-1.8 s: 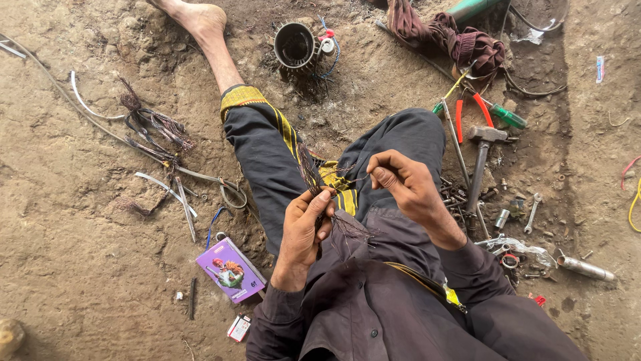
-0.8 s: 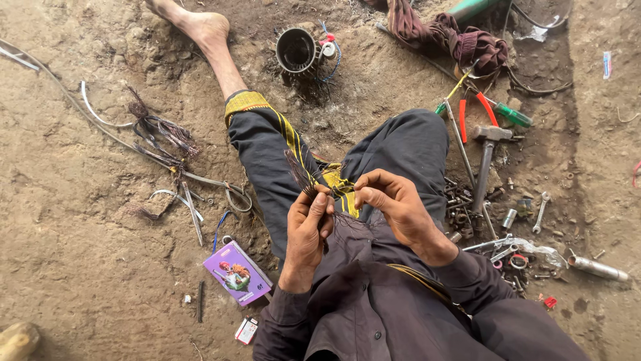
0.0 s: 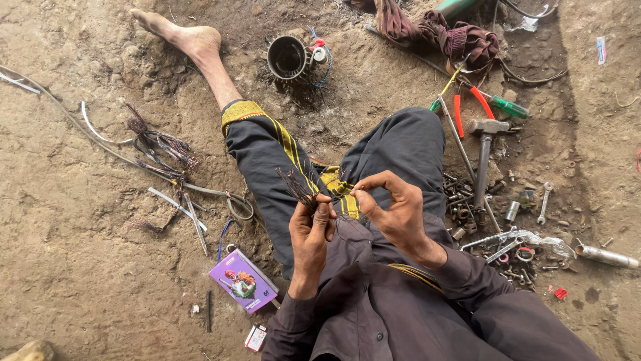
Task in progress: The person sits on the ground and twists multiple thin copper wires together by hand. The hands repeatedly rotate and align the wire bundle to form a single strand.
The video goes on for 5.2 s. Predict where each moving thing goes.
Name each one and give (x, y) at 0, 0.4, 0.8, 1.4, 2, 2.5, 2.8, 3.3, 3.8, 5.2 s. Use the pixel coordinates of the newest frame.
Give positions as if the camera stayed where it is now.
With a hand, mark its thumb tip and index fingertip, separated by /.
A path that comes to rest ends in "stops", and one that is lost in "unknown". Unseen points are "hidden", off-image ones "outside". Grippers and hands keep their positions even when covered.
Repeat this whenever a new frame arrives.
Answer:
right hand: (359, 192)/(359, 186) (364, 193)/(357, 186) (362, 191)/(356, 182) (357, 190)/(356, 183) (359, 189)/(358, 180) (360, 190)/(359, 177) (346, 204)/(344, 185) (344, 203)/(343, 192) (342, 204)/(340, 193) (348, 201)/(344, 193)

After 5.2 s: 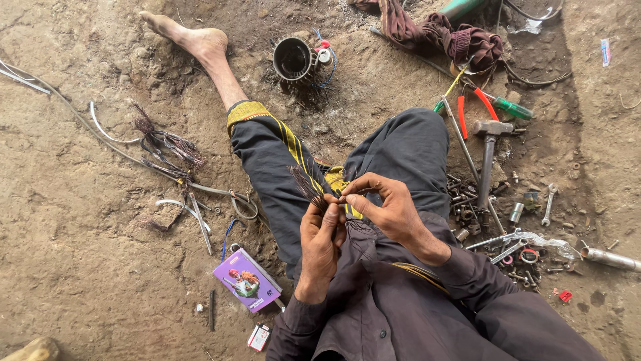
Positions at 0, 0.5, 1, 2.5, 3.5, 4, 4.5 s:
bundle of thin copper wires: (320, 202) (319, 203) (319, 202) (337, 195) (333, 196) (336, 195) (340, 196)
left hand: (334, 206)/(336, 202) (334, 205)/(335, 201) (337, 200)/(342, 197) (347, 200)/(346, 196) (343, 201)/(346, 196) (344, 200)/(349, 197) (350, 200)/(350, 197)
right hand: (351, 200)/(347, 193) (351, 204)/(347, 197) (351, 204)/(349, 196) (366, 184)/(359, 178) (359, 192)/(364, 163) (357, 195)/(356, 184) (357, 196)/(363, 191)

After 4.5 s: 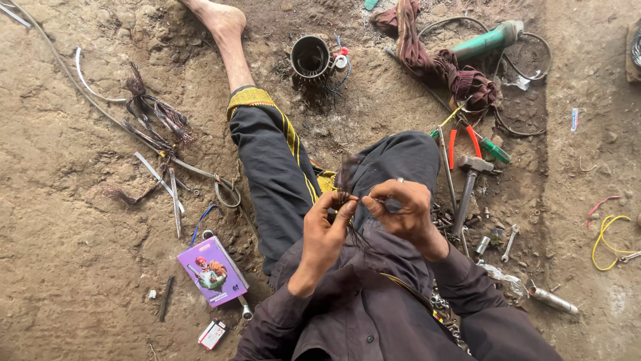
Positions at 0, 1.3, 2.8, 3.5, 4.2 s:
bundle of thin copper wires: (343, 198) (331, 200) (323, 198) (329, 203) (315, 200)
left hand: (353, 204)/(352, 201) (339, 200)/(342, 200) (328, 199)/(332, 197) (345, 204)/(349, 199) (326, 197)/(329, 196)
right hand: (363, 200)/(372, 195) (360, 203)/(354, 194) (351, 205)/(345, 193) (360, 206)/(359, 202) (367, 215)/(365, 203)

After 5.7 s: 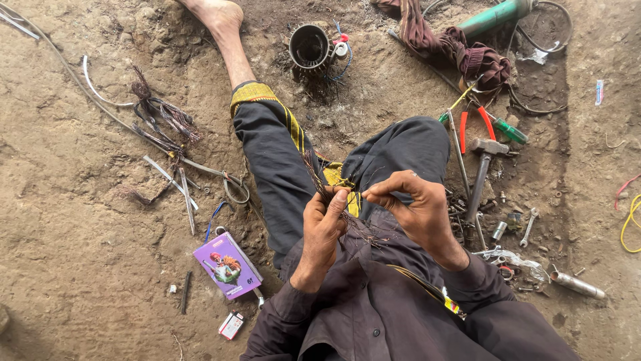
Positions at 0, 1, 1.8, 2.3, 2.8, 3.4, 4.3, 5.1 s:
right hand: (371, 197)/(375, 191) (360, 195)/(365, 188) (405, 188)/(389, 187) (380, 195)/(373, 190) (370, 183)/(364, 172) (376, 175)/(376, 165) (353, 199)/(351, 189) (354, 191)/(347, 191)

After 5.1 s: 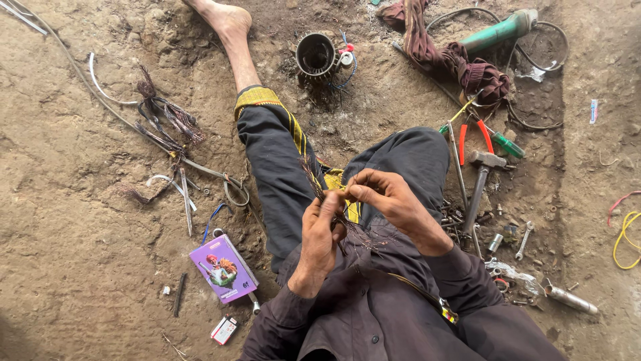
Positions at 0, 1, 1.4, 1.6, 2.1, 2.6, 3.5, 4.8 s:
bundle of thin copper wires: (324, 199) (335, 200) (338, 203) (337, 203) (333, 205) (329, 207) stops
left hand: (329, 194)/(340, 193) (346, 201)/(346, 196) (348, 202)/(351, 199) (346, 200)/(351, 197) (342, 199)/(347, 198) (330, 196)/(337, 194) (334, 201)/(340, 202) (343, 207)/(355, 199)
right hand: (356, 191)/(348, 191) (364, 190)/(364, 182) (370, 192)/(363, 185) (367, 193)/(358, 184) (369, 196)/(366, 190) (368, 199)/(366, 190) (376, 196)/(372, 189) (382, 196)/(377, 194)

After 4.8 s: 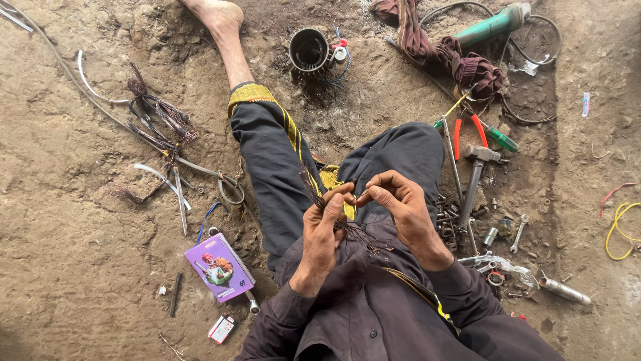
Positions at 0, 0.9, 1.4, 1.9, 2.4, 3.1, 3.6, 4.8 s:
bundle of thin copper wires: (322, 206) (323, 207) (323, 204) (326, 199) (330, 195) (337, 198) stops
left hand: (336, 201)/(348, 193) (338, 204)/(338, 217) (332, 197)/(345, 195) (328, 194)/(337, 192) (339, 195)/(342, 190) (355, 205)/(356, 200) (339, 198)/(348, 195) (343, 200)/(353, 198)
right hand: (374, 190)/(369, 187) (373, 190)/(368, 189) (375, 191)/(370, 188) (380, 205)/(378, 200) (389, 227)/(380, 220) (366, 199)/(354, 187) (368, 193)/(362, 190) (355, 200)/(350, 187)

